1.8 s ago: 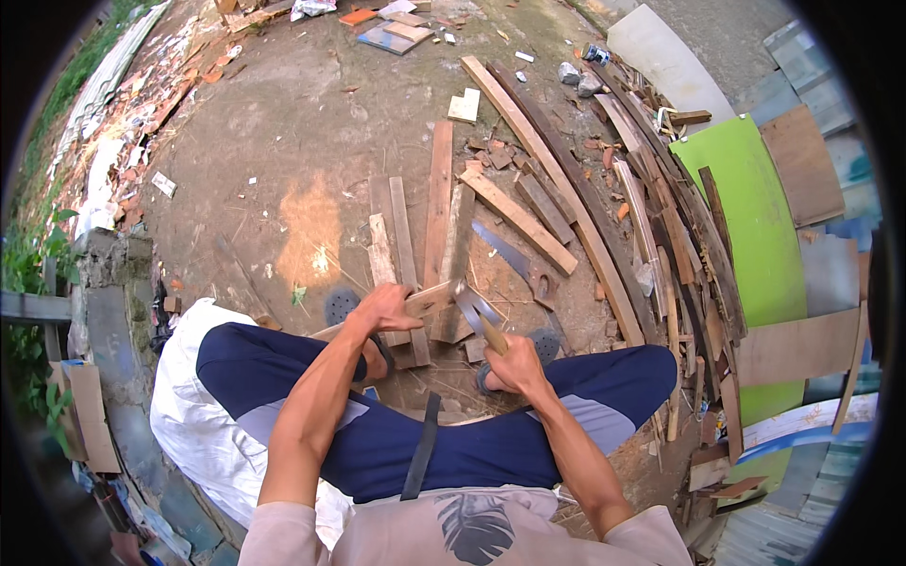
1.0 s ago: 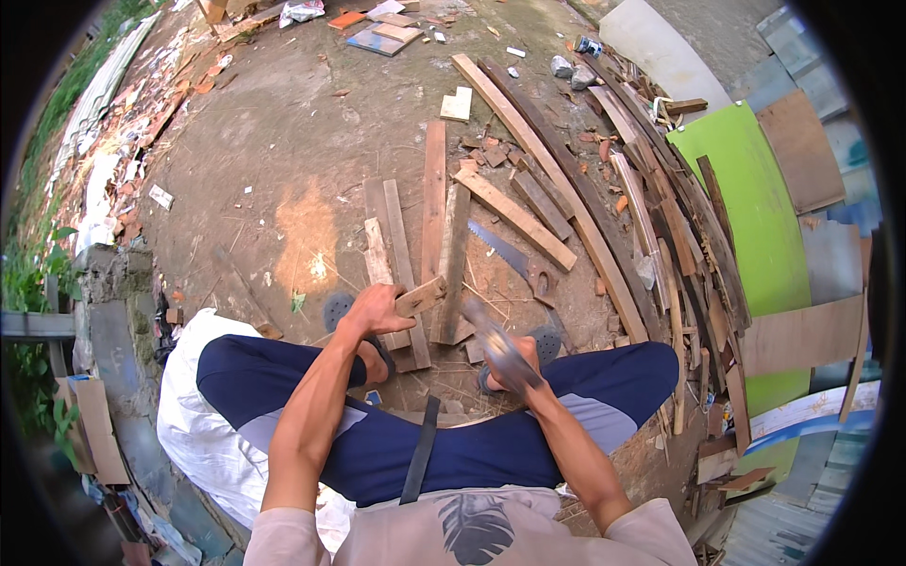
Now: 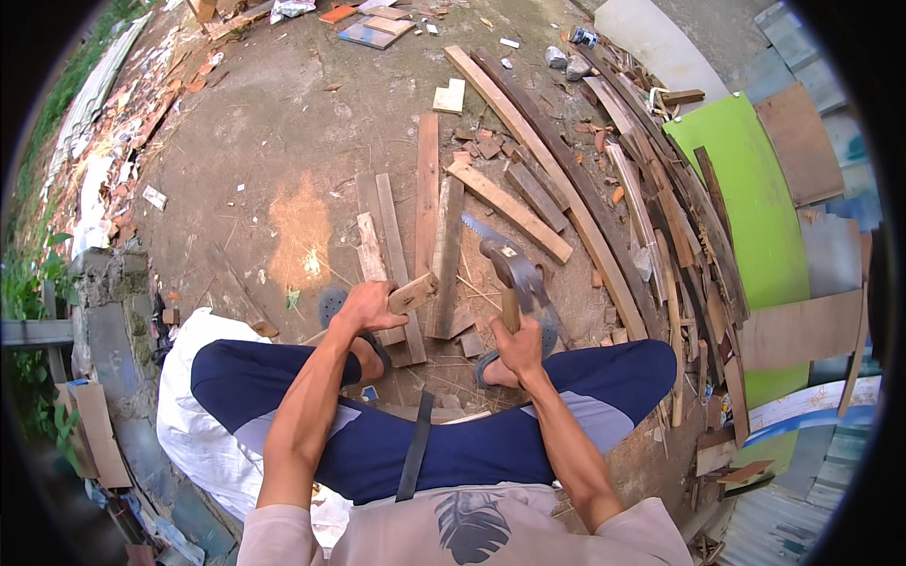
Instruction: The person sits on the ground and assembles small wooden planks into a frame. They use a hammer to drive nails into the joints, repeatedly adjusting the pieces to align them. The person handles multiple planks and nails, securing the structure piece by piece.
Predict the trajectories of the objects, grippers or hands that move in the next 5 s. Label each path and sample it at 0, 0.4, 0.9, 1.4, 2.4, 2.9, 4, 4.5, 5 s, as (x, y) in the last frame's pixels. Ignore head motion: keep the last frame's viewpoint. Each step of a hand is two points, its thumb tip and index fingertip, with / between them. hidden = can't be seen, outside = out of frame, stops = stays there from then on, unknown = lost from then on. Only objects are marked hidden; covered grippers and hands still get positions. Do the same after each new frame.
claw hammer with wooden handle: (512, 290) (519, 288) (527, 289) (492, 286) (482, 275) (498, 290) (471, 285) (492, 296) (454, 300)
narrow wooden plank with nails: (374, 310) (373, 311) (368, 295) (362, 304) (351, 316) stops
left hand: (402, 323)/(391, 300) (403, 322)/(392, 298) (412, 281)/(394, 264) (399, 296)/(385, 275) (390, 308)/(381, 291) (389, 310)/(379, 293) (389, 311)/(380, 294) (384, 312)/(374, 295) (380, 312)/(371, 295)
right hand: (493, 322)/(497, 328) (500, 315)/(505, 321) (512, 308)/(519, 316) (484, 309)/(491, 318) (465, 292)/(473, 301) (473, 310)/(480, 316) (464, 307)/(471, 313) (465, 307)/(467, 316) (447, 319)/(450, 328)

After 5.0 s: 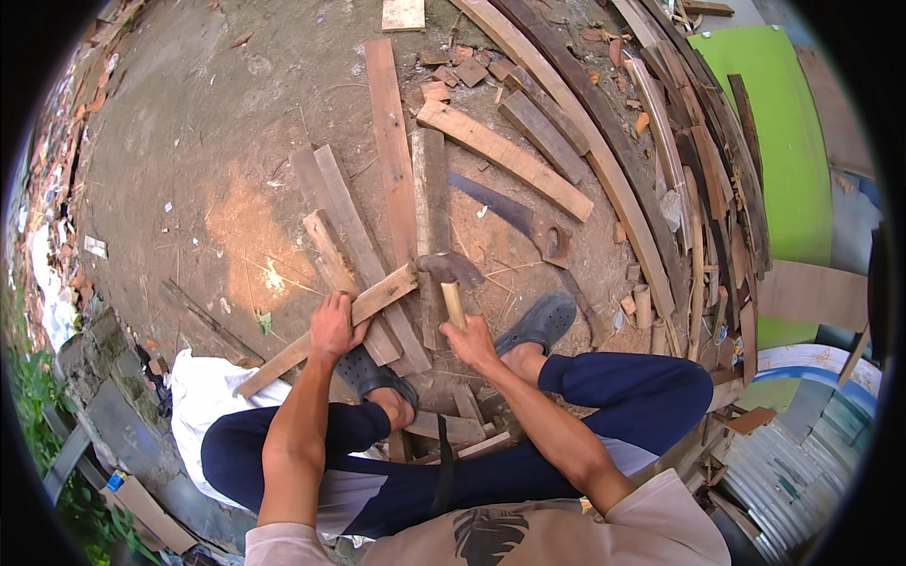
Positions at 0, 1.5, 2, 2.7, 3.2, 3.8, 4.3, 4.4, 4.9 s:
claw hammer with wooden handle: (452, 293) (508, 303) (469, 303) (463, 306) (492, 286) (524, 290) (464, 299) (452, 299) (455, 311)
narrow wooden plank with nails: (330, 328) (349, 338) (346, 344) (346, 341) (344, 338) (347, 330) (350, 336) (346, 339) (343, 348)
left hand: (366, 320)/(351, 303) (402, 322)/(379, 290) (403, 326)/(379, 294) (400, 324)/(375, 294) (394, 321)/(372, 290) (391, 305)/(363, 285) (386, 319)/(368, 297) (385, 321)/(370, 299) (385, 328)/(373, 304)
right hand: (447, 320)/(453, 329) (477, 313)/(481, 324) (464, 325)/(473, 333) (458, 326)/(465, 333) (458, 308)/(465, 316) (497, 312)/(501, 320) (451, 338)/(457, 345) (443, 337)/(450, 343) (450, 337)/(459, 345)

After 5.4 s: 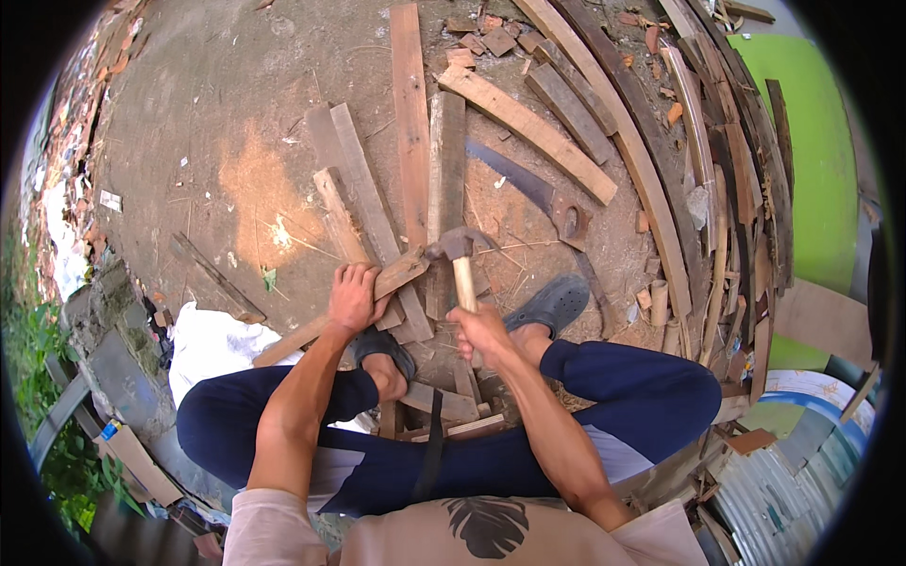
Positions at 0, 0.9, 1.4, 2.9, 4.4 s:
claw hammer with wooden handle: (463, 275) (461, 281) (554, 292) (521, 293) (498, 327)
narrow wooden plank with nails: (344, 308) (346, 306) (353, 298) (376, 298) (364, 294)
left hand: (388, 290)/(378, 264) (386, 290)/(371, 267) (389, 277)/(364, 257) (416, 266)/(398, 231) (381, 266)/(373, 251)
right hand: (454, 301)/(462, 308) (445, 317)/(453, 322) (527, 330)/(533, 344) (498, 324)/(505, 330) (489, 355)/(498, 339)

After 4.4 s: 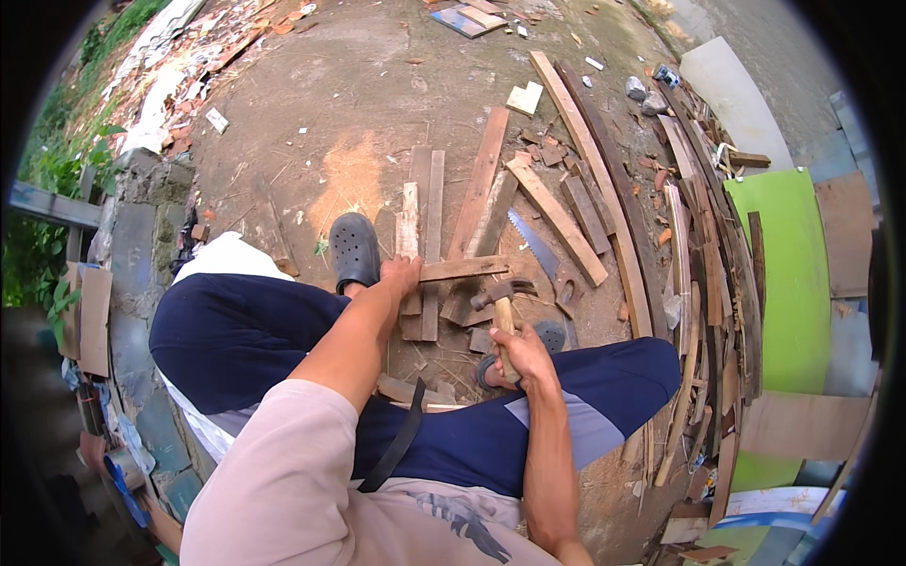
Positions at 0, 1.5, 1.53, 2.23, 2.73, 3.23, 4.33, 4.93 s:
claw hammer with wooden handle: (504, 313) (477, 283) (478, 284) (474, 269) (454, 275) (451, 272) (421, 281) (434, 268)
left hand: (416, 274)/(413, 264) (416, 302)/(429, 270) (417, 305)/(429, 271) (484, 282)/(478, 260) (479, 278)/(469, 274) (472, 281)/(461, 278) (454, 282)/(452, 278) (453, 279)/(456, 275)
right hand: (492, 330)/(499, 330) (487, 262)/(479, 281) (491, 258)/(480, 278) (496, 223)/(476, 221) (562, 198)/(548, 176) (533, 201)/(533, 173) (489, 197)/(506, 163) (516, 207)/(538, 171)

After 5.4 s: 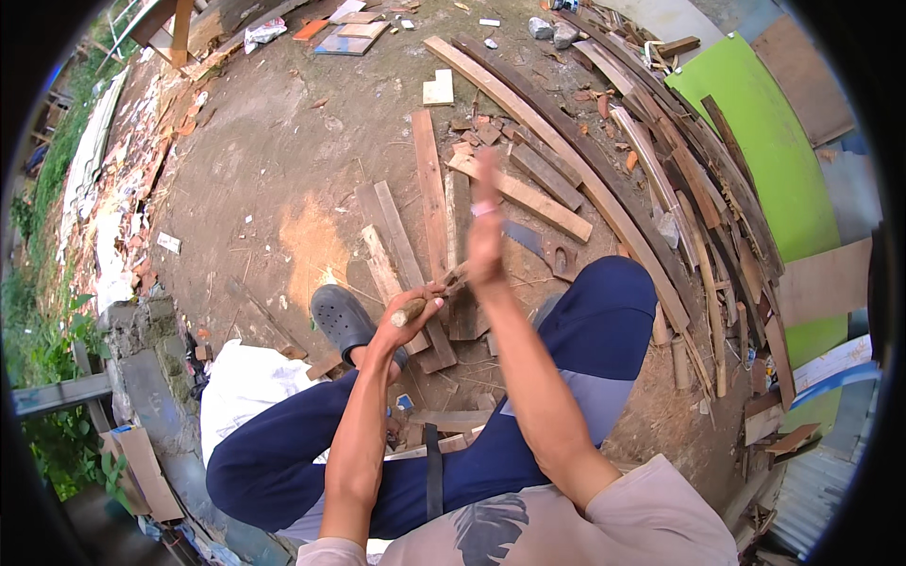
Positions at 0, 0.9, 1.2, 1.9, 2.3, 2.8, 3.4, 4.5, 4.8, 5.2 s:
claw hammer with wooden handle: (415, 307) (407, 311) (361, 333) (424, 336) (452, 320) (510, 352) (505, 356) (500, 320) (503, 321) (512, 318)
left hand: (435, 304)/(433, 303) (418, 315)/(401, 291) (391, 318)/(382, 307) (410, 296)/(414, 315) (473, 328)/(458, 335) (510, 366)/(489, 358) (512, 366)/(496, 354) (438, 302)/(411, 274) (441, 307)/(415, 280) (458, 304)/(426, 281)
right hand: (430, 230)/(432, 176) (331, 295)/(317, 249) (354, 309)/(341, 280) (465, 323)/(464, 328) (559, 228)/(561, 227) (504, 343)/(525, 345) (521, 366)/(524, 362) (509, 321)/(508, 314) (519, 318)/(519, 312) (532, 322)/(534, 314)

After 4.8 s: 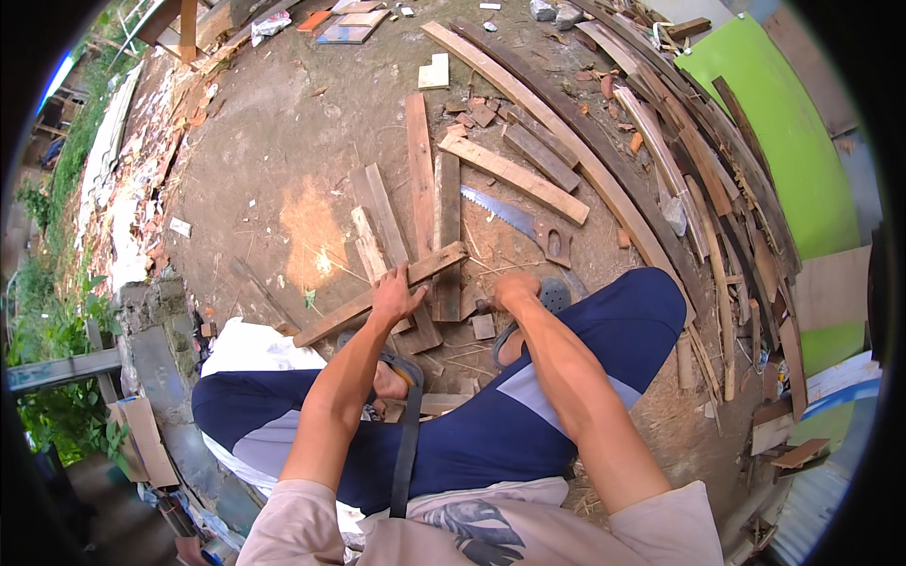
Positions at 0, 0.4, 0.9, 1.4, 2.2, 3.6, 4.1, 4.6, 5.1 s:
claw hammer with wooden handle: (490, 304) (499, 302) (507, 304) (436, 305) (432, 312) (437, 309) (455, 301) (479, 282) (534, 270)
left hand: (427, 288)/(403, 261) (441, 285)/(414, 261) (413, 277)/(388, 259) (376, 281)/(369, 279) (376, 281)/(373, 284) stops
right hand: (506, 302)/(508, 295) (519, 306)/(523, 299) (520, 318)/(527, 310) (448, 332)/(462, 310) (438, 335)/(456, 321) (446, 329)/(462, 320) (447, 327)/(464, 315) (472, 308)/(487, 298) (525, 288)/(530, 300)

